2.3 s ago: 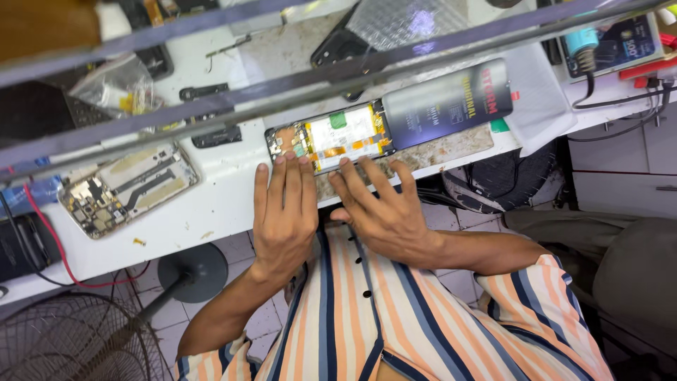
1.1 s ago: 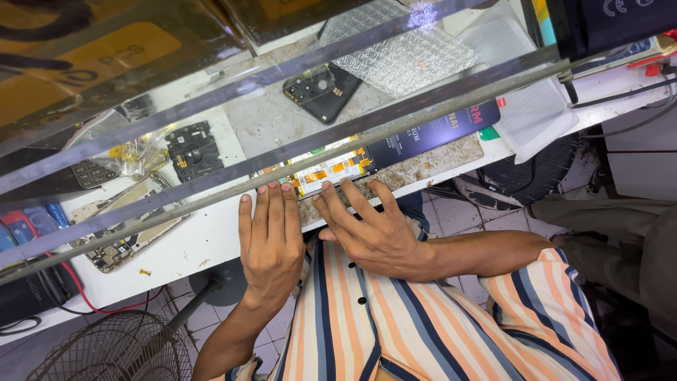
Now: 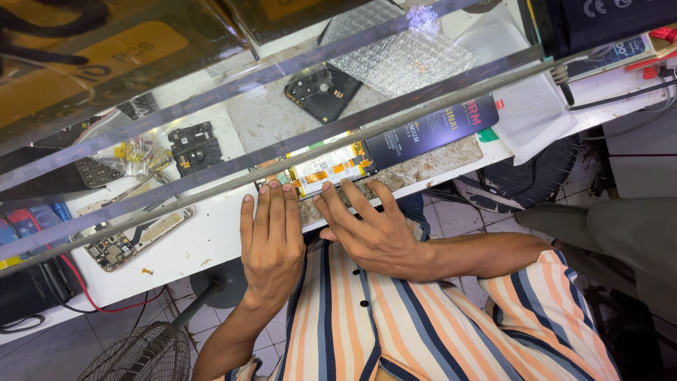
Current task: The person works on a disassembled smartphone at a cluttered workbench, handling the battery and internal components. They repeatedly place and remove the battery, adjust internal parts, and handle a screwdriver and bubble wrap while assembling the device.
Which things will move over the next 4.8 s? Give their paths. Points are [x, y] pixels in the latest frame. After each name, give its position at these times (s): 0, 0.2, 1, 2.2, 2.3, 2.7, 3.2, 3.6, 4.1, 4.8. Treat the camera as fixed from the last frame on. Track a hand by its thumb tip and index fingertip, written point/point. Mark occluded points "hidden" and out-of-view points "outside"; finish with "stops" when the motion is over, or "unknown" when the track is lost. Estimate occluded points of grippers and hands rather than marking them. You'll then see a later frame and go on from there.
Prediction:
replacement phone screen with printed film: [431, 129] [431, 129] [431, 129] [442, 127] [442, 127] [446, 127] [446, 129] [448, 132] [451, 144] [438, 176]
left hand: [287, 207]/[288, 185] [288, 207]/[287, 185] [287, 208]/[288, 185] [374, 175]/[339, 95] [375, 179]/[342, 98] [379, 190]/[357, 113] [381, 192]/[360, 115] [380, 198]/[365, 129] [381, 200]/[367, 130] [383, 201]/[371, 123]
right hand: [321, 234]/[319, 197] [322, 234]/[320, 197] [324, 233]/[321, 197] [463, 123]/[516, 92] [471, 120]/[526, 92] [494, 131]/[556, 110] [494, 131]/[548, 116] [496, 132]/[557, 116] [499, 153]/[564, 152] [486, 197]/[558, 212]

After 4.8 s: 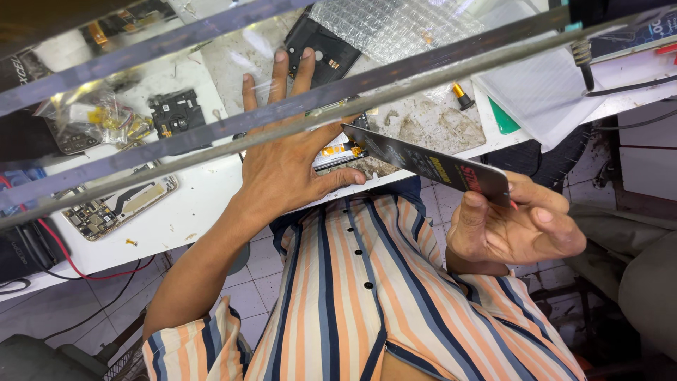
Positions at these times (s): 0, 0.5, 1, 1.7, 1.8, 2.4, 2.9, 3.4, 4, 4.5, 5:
replacement phone screen with printed film: [426, 163] [446, 133] [446, 127] [446, 117] [446, 116] [438, 92] [439, 89] [419, 100] stops
left hand: [370, 185]/[363, 101] [368, 188]/[367, 105] [368, 192]/[366, 107] [367, 190]/[365, 106] [368, 189]/[364, 105] [327, 153]/[309, 72] [318, 213]/[264, 143] [278, 188]/[267, 153] stops
right hand: [477, 187]/[548, 208] [496, 154]/[561, 156] [498, 144]/[560, 142] [499, 131]/[555, 122] [497, 129]/[554, 117] [482, 108]/[534, 79] [476, 111]/[499, 77] [284, 151]/[278, 141] [268, 146]/[268, 143] [276, 133]/[268, 130] [277, 169]/[275, 164]

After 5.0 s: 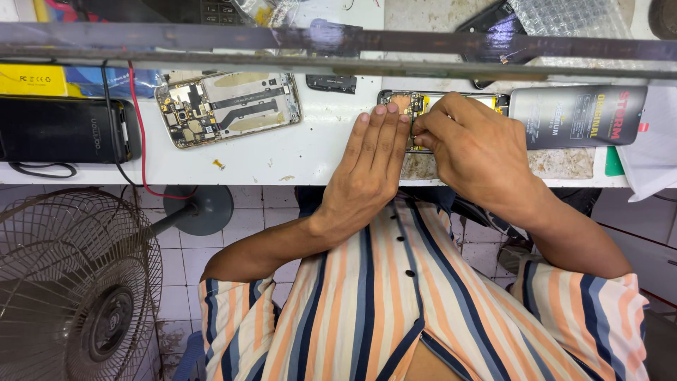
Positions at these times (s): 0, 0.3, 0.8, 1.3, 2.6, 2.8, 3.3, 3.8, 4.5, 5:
replacement phone screen with printed film: [577, 116] [577, 116] [577, 116] [577, 116] [532, 177] [523, 146] [553, 174] [588, 210] [577, 161] [526, 118]
bubble wrap pouch: [577, 32] [577, 32] [577, 32] [577, 32] [577, 32] [577, 32] [577, 32] [586, 58] [504, 107] [490, 104]
left hand: [390, 159]/[401, 116] [386, 157]/[399, 117] [383, 153]/[398, 116] [381, 156]/[395, 119] [546, 192]/[562, 159] [524, 135]/[497, 130] [545, 187]/[531, 130] [538, 123]/[669, 48] [502, 160]/[662, 69] [501, 163]/[627, 71]
right hand: [418, 135]/[420, 129] [416, 136]/[419, 129] [412, 135]/[416, 128] [412, 136]/[419, 122] [588, 205]/[499, 162] [647, 204]/[569, 140] [597, 188]/[645, 171] [646, 239]/outside [637, 194]/outside [622, 153]/outside

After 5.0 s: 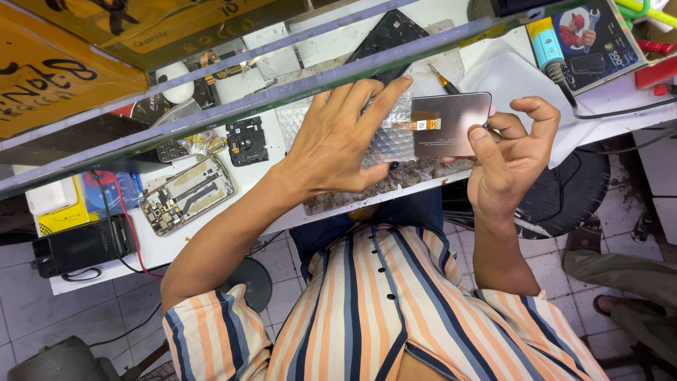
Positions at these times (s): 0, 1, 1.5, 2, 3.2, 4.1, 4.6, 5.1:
replacement phone screen with printed film: [423, 127] [419, 127] [416, 126] [417, 103] [417, 101] [476, 82] [472, 88] [467, 86]
left hand: [385, 168]/[402, 77] [383, 168]/[397, 80] [381, 164]/[389, 83] [379, 150]/[372, 78] [373, 149]/[357, 73] [372, 157]/[359, 86] [369, 160]/[389, 112] [368, 156]/[384, 103]
right hand: [479, 128]/[518, 101] [470, 144]/[494, 124] [465, 151]/[498, 128] [420, 138]/[439, 99] [414, 96]/[421, 80] [489, 72]/[491, 62] [485, 68]/[486, 58] [477, 66]/[479, 60]

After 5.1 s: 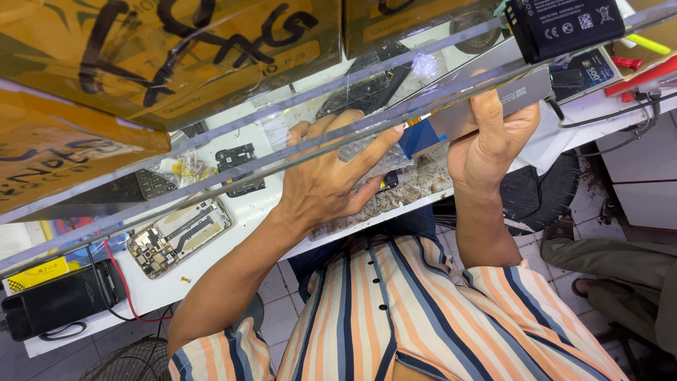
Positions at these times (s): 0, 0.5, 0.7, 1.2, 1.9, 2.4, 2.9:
replacement phone screen with printed film: [469, 106] [463, 98] [459, 96] [445, 93] [346, 155] [351, 132] [387, 149]
bubble wrap pouch: [351, 153] [350, 148] [349, 148] [349, 147] [344, 154] [349, 131] [384, 149]
left hand: [378, 181]/[398, 132] [377, 182]/[394, 131] [377, 181]/[394, 130] [375, 180]/[390, 129] [350, 161]/[329, 114] [345, 140]/[309, 99] [346, 146]/[353, 132]
right hand: [484, 90]/[485, 84] [473, 91]/[490, 77] [463, 88]/[501, 63] [442, 90]/[515, 52] [362, 171]/[370, 129] [388, 133]/[399, 104] [390, 167]/[398, 139]

